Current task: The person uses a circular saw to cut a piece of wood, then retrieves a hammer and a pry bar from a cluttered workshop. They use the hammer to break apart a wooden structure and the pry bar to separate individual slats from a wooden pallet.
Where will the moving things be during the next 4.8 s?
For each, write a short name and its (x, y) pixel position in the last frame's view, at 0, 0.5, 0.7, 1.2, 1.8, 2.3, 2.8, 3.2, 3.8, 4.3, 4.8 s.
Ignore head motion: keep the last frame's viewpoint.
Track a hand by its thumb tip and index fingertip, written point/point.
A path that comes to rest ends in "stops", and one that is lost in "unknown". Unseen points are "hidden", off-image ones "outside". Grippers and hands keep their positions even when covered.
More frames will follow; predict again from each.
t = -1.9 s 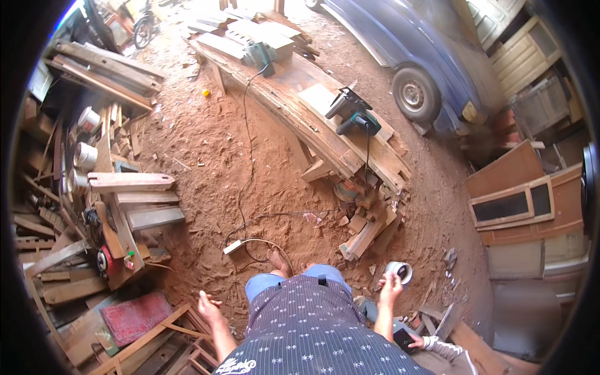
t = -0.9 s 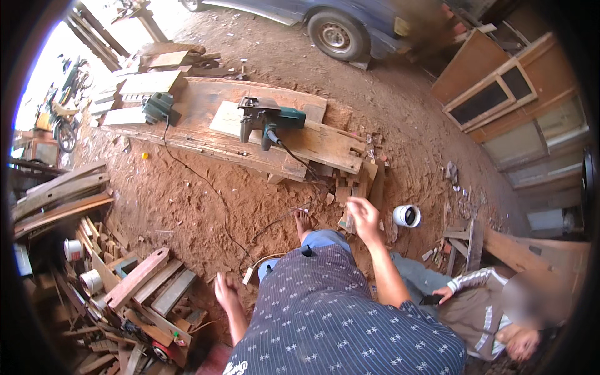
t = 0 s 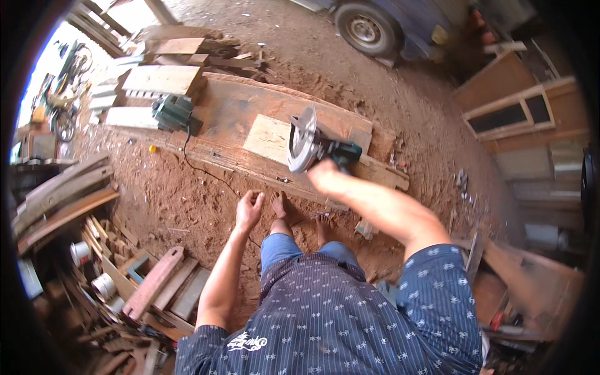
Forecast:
teal circular saw: (321, 146) (394, 203) (397, 251) (401, 270) (402, 260) (404, 245) (404, 226) (401, 222) (404, 213) (404, 202) (401, 188)
wide pale wooden plank: (314, 153) (314, 153) (332, 165) (357, 171) (346, 165) (335, 165) (334, 164) (333, 163) (326, 161) (323, 151) (311, 147)
left hand: (262, 195)/(260, 193) (314, 186)/(317, 152) (330, 187)/(355, 152) (348, 196)/(379, 166) (336, 191)/(362, 160) (350, 167)/(350, 144) (350, 169)/(347, 144) (349, 169)/(347, 145) (348, 169)/(346, 144) stops
right hand: (319, 181)/(317, 175) (389, 217)/(391, 207) (389, 264)/(390, 260) (385, 281)/(387, 275) (382, 271)/(386, 267) (382, 259)/(386, 254) (382, 243)/(389, 236) (379, 238)/(386, 232) (382, 228)/(389, 226) (385, 212)/(393, 206) (385, 193)/(394, 188)

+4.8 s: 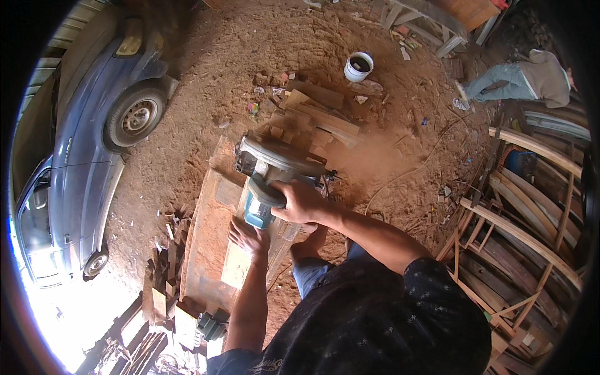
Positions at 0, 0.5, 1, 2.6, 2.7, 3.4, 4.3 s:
teal circular saw: (275, 174) (259, 174) (221, 233) (388, 198) (390, 190) (390, 164) (388, 218)
wide pale wooden plank: (245, 225) (250, 230) (253, 234) (258, 219) (258, 217) (211, 241) (253, 234)
left hand: (259, 220)/(232, 217) (258, 219)/(233, 217) (249, 230)/(232, 227) (252, 236)/(233, 234) (252, 230)/(233, 229) (239, 227)/(223, 223) (296, 254)/(280, 252)
right hand: (276, 209)/(272, 189) (260, 202)/(251, 184) (265, 230)/(258, 213) (392, 191)/(389, 195) (394, 185)/(390, 189) (381, 169)/(383, 165) (255, 150)/(261, 140)

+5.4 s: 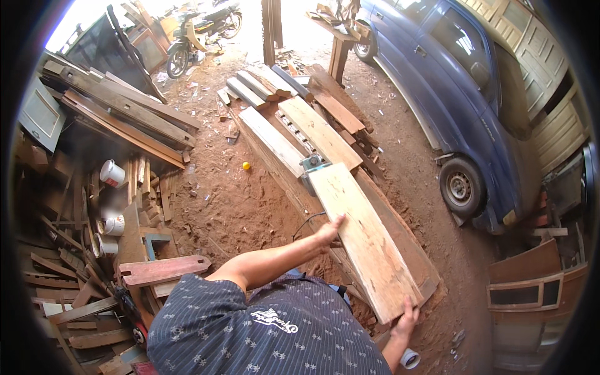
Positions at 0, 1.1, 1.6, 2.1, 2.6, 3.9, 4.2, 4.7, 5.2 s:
wide pale wooden plank: (366, 239) (320, 128) (317, 129) (310, 124) stops
teal electric planer: (314, 169) (314, 169) (314, 169) (314, 169) (314, 169) (388, 243) (377, 237) stops
pink and white notched plank: (164, 270) (164, 270) (164, 270) (164, 270) (164, 270) (164, 270) (164, 271) (166, 265) (207, 266)
left hand: (344, 215)/(349, 225) (309, 137)/(301, 142) (299, 144)/(296, 150) (291, 149)/(288, 153) (241, 197)/(237, 202) (176, 273)/(172, 279) (138, 281)/(126, 290) (161, 272)/(150, 272) (203, 290)/(194, 275)
right hand: (409, 299)/(413, 293) (365, 163)/(370, 171) (358, 156)/(362, 172) (334, 155)/(347, 159) (353, 164)/(353, 172) (395, 239)/(401, 237) (356, 205)/(369, 198) (183, 242)/(196, 242) (215, 264)/(218, 271)

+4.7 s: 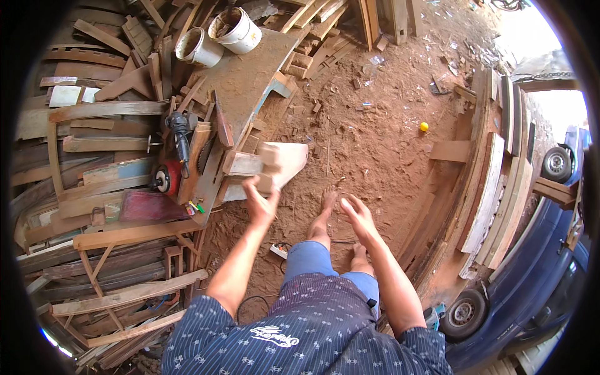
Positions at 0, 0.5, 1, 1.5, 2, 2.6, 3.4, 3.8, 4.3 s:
pink and white notched plank: (279, 166) (322, 202) (332, 208) (434, 259) (461, 301) (463, 311) (458, 287) (451, 288) (388, 260)
left hand: (276, 189)/(258, 178) (305, 243)/(312, 224) (320, 215)/(330, 220) (416, 266)/(407, 265) (450, 299)/(441, 297) (456, 302)/(451, 299) (435, 305)/(427, 301) (431, 310)/(419, 300) (381, 289)/(372, 282)
right hand: (347, 201)/(351, 197) (340, 226)/(333, 229) (344, 231)/(344, 236) (416, 319)/(414, 308) (435, 340)/(434, 331) (444, 348)/(446, 335) (436, 323)/(431, 315) (443, 309)/(431, 297) (403, 287)/(401, 283)

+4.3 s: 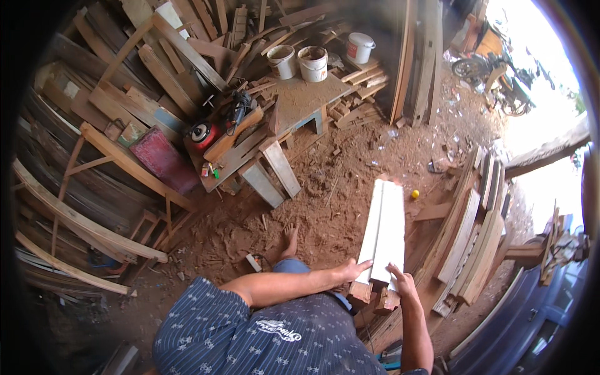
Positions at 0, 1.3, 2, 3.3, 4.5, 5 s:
pink and white notched plank: (383, 239) (276, 167) (274, 156) hidden hidden hidden
left hand: (374, 262)/(361, 268) (271, 169)/(261, 159) (257, 344)/(258, 347) (175, 283)/(179, 292) (138, 320)/(144, 323) (162, 344)/(167, 346)
right hand: (393, 265)/(389, 273) (273, 185)/(266, 183) (258, 147)/(254, 155) (184, 199)/(188, 184) (139, 231)/(134, 225) (118, 275)/(114, 273)

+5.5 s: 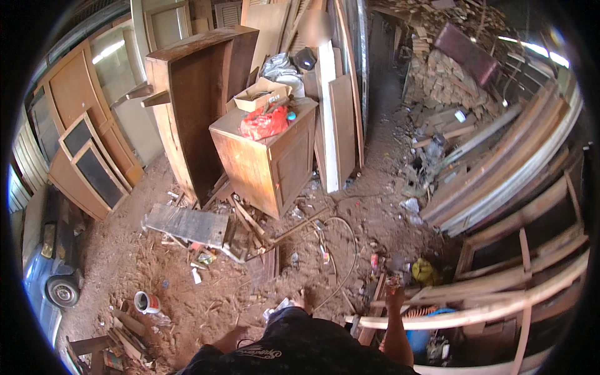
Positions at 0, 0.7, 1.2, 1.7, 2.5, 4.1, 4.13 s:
small red and yellow packet: (395, 279) (326, 135) (288, 124) (300, 118) hidden hidden hidden
wooden cabinet door: (302, 155) (302, 155) (302, 155) (295, 179) (343, 176) (354, 175) (352, 174)
left hand: (242, 323)/(241, 323) (257, 252)/(256, 256) (301, 256)/(299, 263) (338, 262)/(338, 270) (319, 269)/(318, 274) (274, 191)/(265, 193) (274, 191)/(267, 194)
right hand: (388, 286)/(395, 287) (329, 127)/(332, 123) (297, 113)/(297, 104) (282, 192)/(285, 193) (362, 189)/(361, 192) (380, 181)/(377, 184) (380, 181)/(377, 185)

